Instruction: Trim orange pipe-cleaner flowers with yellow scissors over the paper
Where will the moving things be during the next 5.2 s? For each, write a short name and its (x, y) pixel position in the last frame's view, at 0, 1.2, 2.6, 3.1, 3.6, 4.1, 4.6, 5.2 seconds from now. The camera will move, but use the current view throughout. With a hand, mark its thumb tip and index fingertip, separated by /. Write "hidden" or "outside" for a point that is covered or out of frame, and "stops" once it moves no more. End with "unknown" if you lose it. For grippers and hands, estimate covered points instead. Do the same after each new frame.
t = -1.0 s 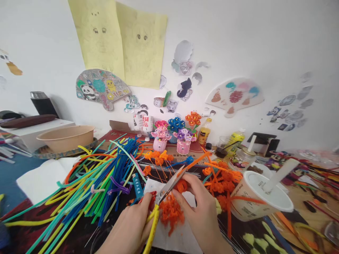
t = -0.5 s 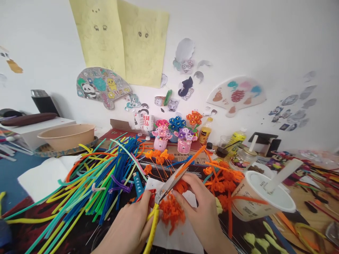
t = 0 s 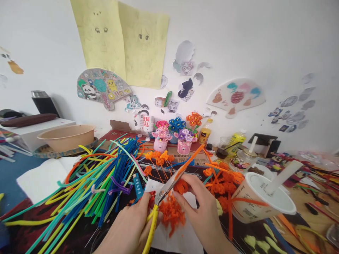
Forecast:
yellow-handled scissors: (157, 202) (161, 209) stops
orange pipe-cleaner flower with stem: (181, 183) (182, 192) (180, 190) (179, 193) (177, 193) (179, 194) (182, 195) (178, 194)
left hand: (156, 209)/(153, 210) (163, 217)/(159, 220) (160, 213)/(153, 222) (162, 217)/(157, 223) (161, 216)/(156, 222) (162, 218)/(156, 225) stops
right hand: (178, 192)/(176, 181) (185, 187)/(183, 192) (183, 192)/(181, 197) (185, 188)/(182, 193) (182, 193)/(180, 200) (187, 190)/(185, 195) (190, 186)/(187, 186) (185, 187)/(183, 193)

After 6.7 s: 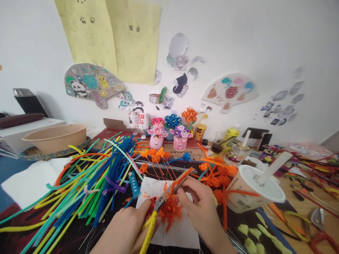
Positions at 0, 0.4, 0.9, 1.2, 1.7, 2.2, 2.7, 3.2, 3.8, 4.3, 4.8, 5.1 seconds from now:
orange pipe-cleaner flower with stem: (173, 193) (171, 194) (172, 195) (170, 200) (170, 200) (170, 198) (170, 199) (169, 197) (171, 198) (171, 201) stops
right hand: (179, 189)/(176, 199) (177, 190)/(174, 198) (183, 187)/(180, 192) (181, 188)/(180, 197) (181, 187)/(179, 195) (178, 190)/(175, 197) (177, 192)/(175, 201) (178, 191)/(173, 198) (178, 189)/(176, 197) (180, 191)/(180, 201) (179, 195)/(178, 204) (179, 196)/(176, 203)

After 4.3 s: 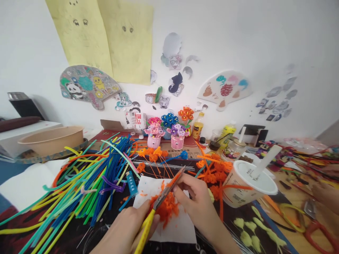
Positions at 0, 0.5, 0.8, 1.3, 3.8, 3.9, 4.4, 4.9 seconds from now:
right hand: (175, 187)/(175, 197) (174, 192)/(173, 200) (175, 192)/(171, 199) (174, 193)/(171, 200) (171, 195)/(167, 203) stops

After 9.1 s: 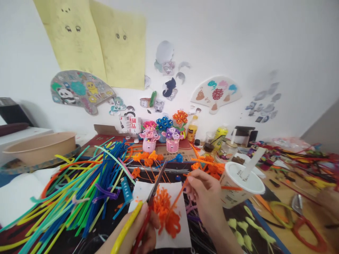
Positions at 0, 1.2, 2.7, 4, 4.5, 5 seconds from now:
yellow-handled scissors: (147, 205) (150, 206) (129, 175) (130, 180) (130, 180) (124, 176)
orange pipe-cleaner flower with stem: (173, 217) (181, 234) (163, 199) (157, 211) (161, 206) (154, 211)
left hand: (145, 203)/(156, 227) (137, 226)/(138, 216) (148, 174)/(148, 183) (149, 182)/(148, 191) (149, 182)/(147, 194) (143, 181)/(142, 193)
right hand: (187, 177)/(188, 185) (191, 178)/(194, 189) (160, 199)/(155, 191) (158, 207)/(156, 202) (167, 188)/(163, 193) (163, 194)/(160, 194)

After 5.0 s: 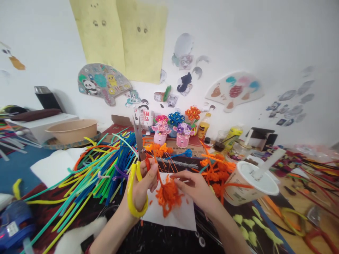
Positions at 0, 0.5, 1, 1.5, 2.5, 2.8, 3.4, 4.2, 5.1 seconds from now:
yellow-handled scissors: (141, 159) (145, 162) (143, 160) (145, 163) (147, 164) (148, 163) (141, 162) (153, 167) (143, 161)
orange pipe-cleaner flower with stem: (167, 191) (167, 197) (168, 192) (166, 199) (168, 206) (167, 205) (172, 193) (168, 210) (173, 186)
left hand: (158, 165)/(156, 175) (162, 167)/(159, 177) (160, 165)/(156, 176) (162, 169)/(160, 178) (167, 171)/(164, 179) (167, 168)/(159, 180) (158, 161)/(150, 175) (168, 175)/(159, 188) (159, 162)/(157, 173)
right hand: (173, 180)/(170, 180) (168, 188)/(170, 192) (172, 183)/(172, 189) (168, 191)/(168, 195) (168, 202)/(164, 200) (170, 207)/(167, 201) (170, 199)/(166, 188) (173, 228)/(157, 208) (174, 191)/(169, 186)

